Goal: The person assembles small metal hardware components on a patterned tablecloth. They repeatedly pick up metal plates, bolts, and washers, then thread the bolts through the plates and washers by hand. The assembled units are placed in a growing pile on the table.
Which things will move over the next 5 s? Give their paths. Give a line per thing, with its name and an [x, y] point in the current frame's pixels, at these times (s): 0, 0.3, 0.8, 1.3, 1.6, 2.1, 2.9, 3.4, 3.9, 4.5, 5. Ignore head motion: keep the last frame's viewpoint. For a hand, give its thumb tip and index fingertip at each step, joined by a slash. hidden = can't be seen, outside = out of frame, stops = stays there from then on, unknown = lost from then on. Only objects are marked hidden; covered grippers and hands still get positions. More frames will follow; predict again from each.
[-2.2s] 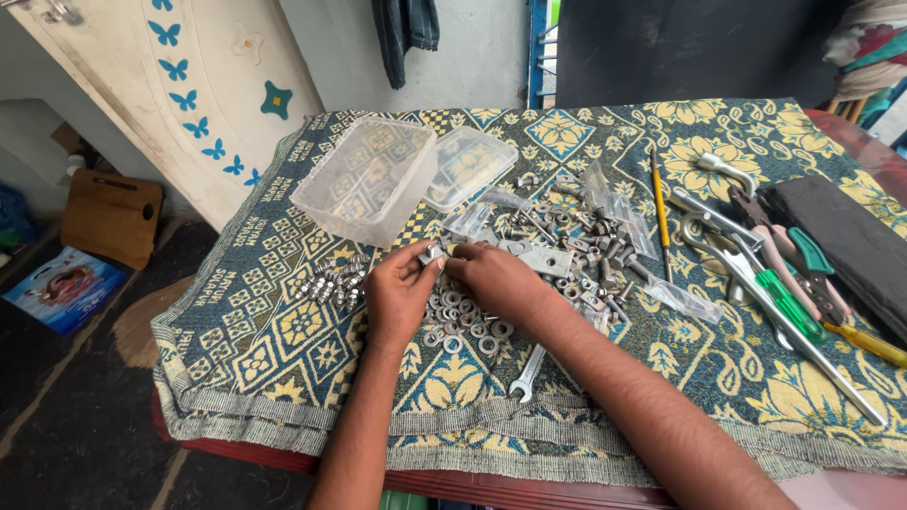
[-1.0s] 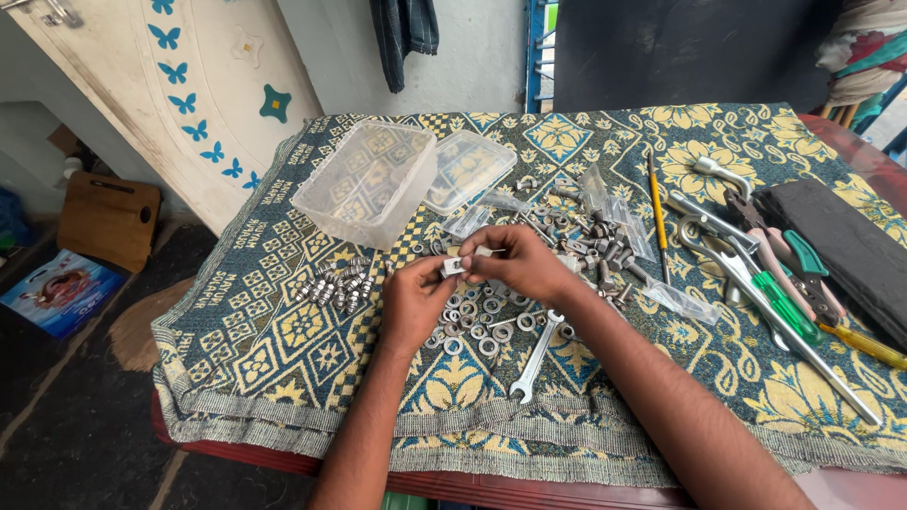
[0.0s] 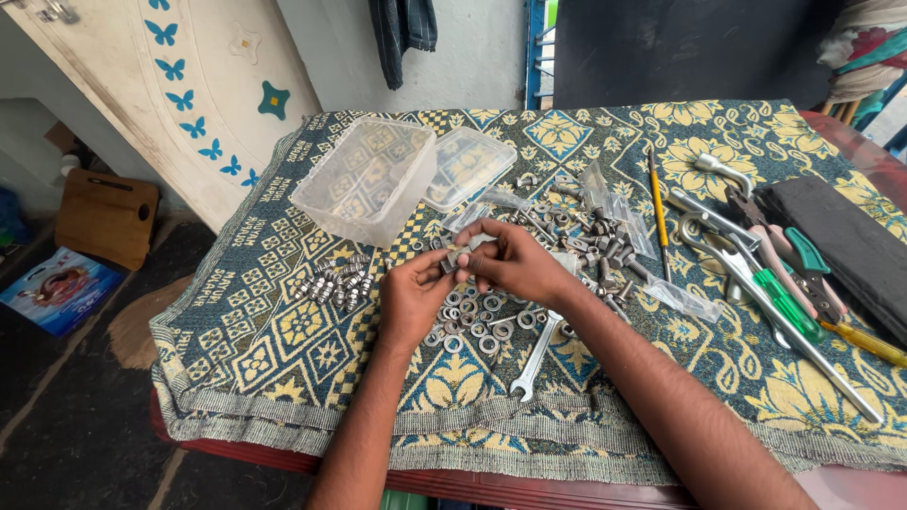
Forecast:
stack of small square metal nuts: [452, 261] [451, 265] [430, 251] [441, 263] [459, 270] [456, 266] [453, 262] [416, 251] [403, 249] [412, 254] [427, 262]
small clear plastic bag of pins: [466, 217] [466, 217] [466, 217] [466, 217] [466, 217] [466, 217] [466, 217] [466, 217] [466, 217] [450, 207] [450, 207]
left hand: [458, 273]/[455, 248] [459, 274]/[453, 249] [438, 263]/[430, 240] [452, 273]/[445, 249] [467, 282]/[463, 257] [460, 275]/[454, 251] [462, 273]/[454, 251] [421, 253]/[415, 235] [413, 258]/[401, 234] [420, 263]/[411, 238] [435, 270]/[426, 247]
right hand: [463, 261]/[458, 248] [461, 269]/[458, 259] [476, 255]/[475, 246] [504, 284]/[498, 277] [486, 242]/[472, 229] [467, 261]/[459, 254] [531, 230]/[527, 229] [520, 272]/[513, 252] [479, 275]/[477, 258] [452, 246]/[450, 240] [457, 232]/[453, 218]

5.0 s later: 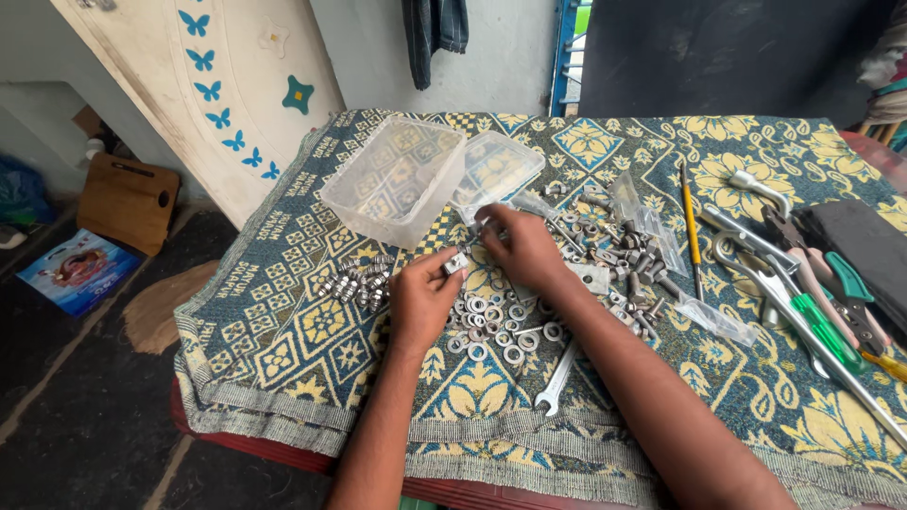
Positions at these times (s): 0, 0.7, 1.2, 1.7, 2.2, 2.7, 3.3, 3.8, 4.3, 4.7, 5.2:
stack of small square metal nuts: [455, 264] [479, 272] [472, 268] [466, 269] [444, 253] [436, 253] [442, 256] [455, 264] [461, 262] [467, 262] [476, 269]
left hand: [463, 273]/[455, 249] [485, 287]/[487, 270] [480, 281]/[473, 258] [475, 281]/[475, 259] [454, 265]/[445, 241] [446, 261]/[437, 237] [452, 267]/[446, 244] [467, 274]/[458, 247] [470, 274]/[463, 248] [476, 274]/[469, 253] [485, 283]/[477, 258]
right hand: [487, 235]/[483, 221] [488, 265]/[473, 261] [487, 242]/[485, 233] [475, 275]/[469, 264] [497, 237]/[487, 223] [482, 276]/[458, 261] [469, 278]/[472, 270] [468, 257]/[460, 248] [470, 246]/[469, 252] [550, 283]/[545, 279] [648, 280]/[632, 273]

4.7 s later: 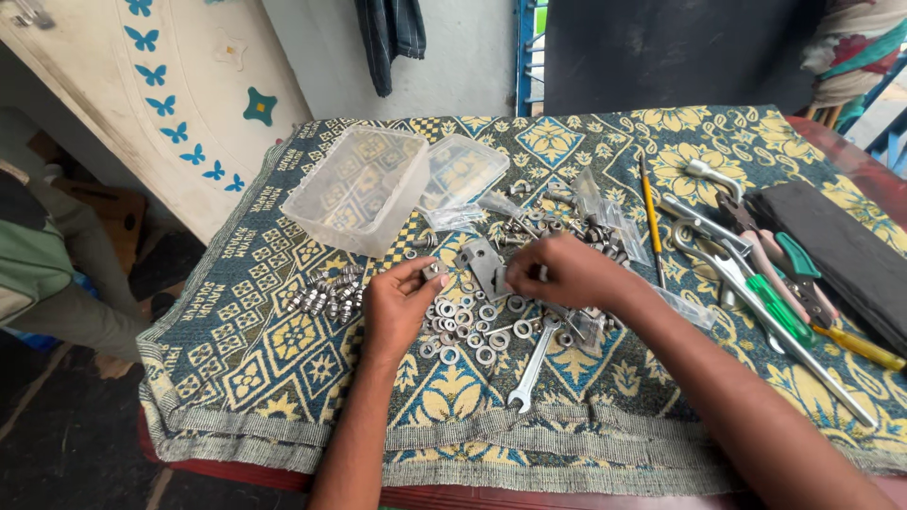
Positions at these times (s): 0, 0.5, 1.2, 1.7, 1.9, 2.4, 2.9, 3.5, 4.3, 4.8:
stack of small square metal nuts: [434, 269] [442, 276] [448, 282] [458, 287] [487, 304] [501, 318] [511, 319] [511, 318] [507, 312] [513, 298]
left hand: [443, 281]/[436, 261] [452, 289]/[442, 265] [458, 295]/[452, 270] [467, 300]/[461, 275] [494, 318]/[493, 294] [512, 333]/[514, 308] [509, 334]/[507, 307] [516, 335]/[512, 308] [510, 332]/[515, 306] [510, 312]/[514, 285]
right hand: [513, 285]/[508, 281] [606, 274]/[590, 268] [587, 307]/[593, 291] [552, 291]/[547, 289] [521, 314]/[510, 298] [516, 335]/[504, 315] [525, 344]/[519, 309] [524, 329]/[517, 299] [528, 319]/[520, 311] [527, 298]/[523, 294]

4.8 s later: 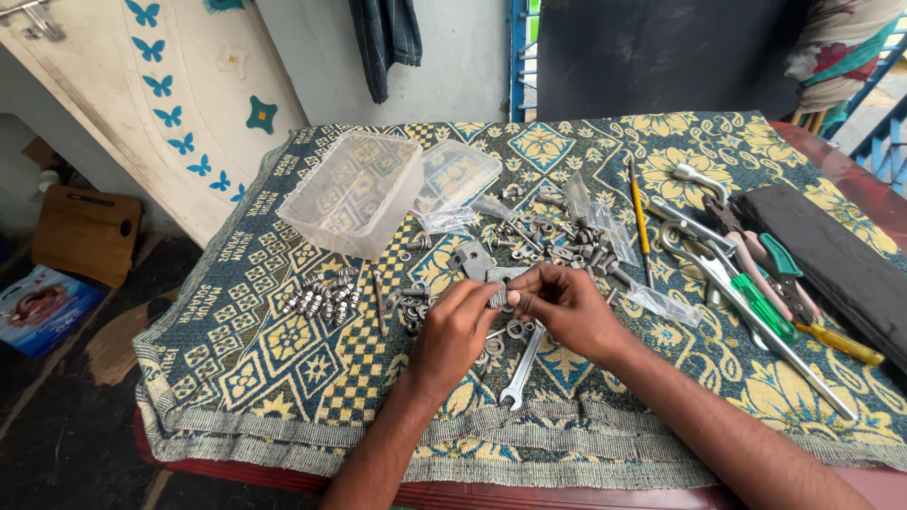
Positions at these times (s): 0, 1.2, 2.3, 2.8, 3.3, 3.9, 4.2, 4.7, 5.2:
stack of small square metal nuts: [499, 297] [310, 330] stops
stack of small square metal nuts: hidden hidden hidden hidden [513, 236] [427, 260] [417, 260] [412, 267] [425, 271]
long metal plate with two holes: [509, 275] [509, 275] [509, 275] [541, 278] [576, 244] [580, 252] stops
left hand: [497, 312]/[500, 285] [309, 337]/[306, 334] [324, 324]/[307, 323] [482, 243]/[492, 230] [516, 243]/[521, 225] [433, 267]/[431, 250] [423, 267]/[423, 249] [419, 277]/[417, 259] [429, 284]/[426, 266]
right hand: [513, 298]/[510, 294] [590, 238]/[588, 247] [553, 270]/[556, 243] [547, 302]/[552, 264] [586, 268]/[606, 248] [537, 278]/[528, 257] [517, 278]/[504, 257] [455, 274]/[448, 263] [447, 258]/[439, 251]

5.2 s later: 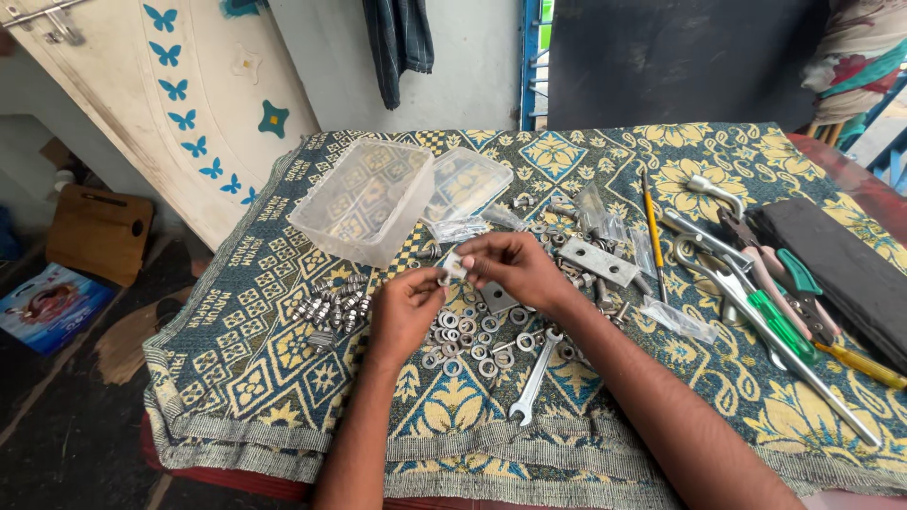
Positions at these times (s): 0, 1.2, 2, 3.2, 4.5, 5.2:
stack of small square metal nuts: [444, 278] [434, 272] [451, 282] [469, 290] [481, 294] [472, 293]
left hand: [447, 290]/[445, 272] [443, 280]/[440, 268] [454, 286]/[453, 274] [478, 305]/[473, 275] [484, 309]/[485, 288] [486, 307]/[479, 286]
right hand: [468, 265]/[459, 258] [536, 272]/[527, 266] [514, 301]/[490, 297] [480, 287]/[478, 286] [489, 289]/[488, 288] [510, 248]/[501, 247]

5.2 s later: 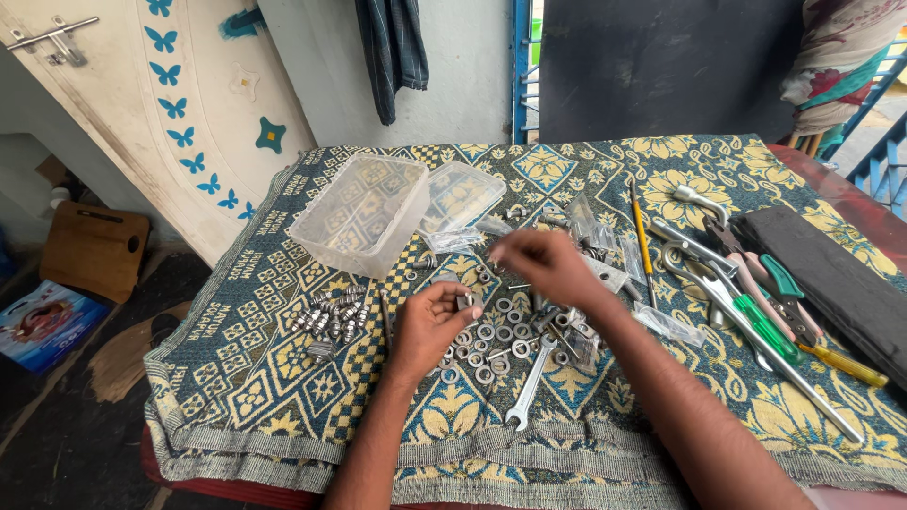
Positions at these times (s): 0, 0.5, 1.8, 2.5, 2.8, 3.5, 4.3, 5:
right hand: [501, 256]/[492, 255] [547, 270]/[525, 259] [581, 279]/[577, 259] [526, 269]/[521, 270] [492, 293]/[489, 289] [531, 309]/[511, 301] [495, 302]/[486, 291] [583, 327]/[574, 317]

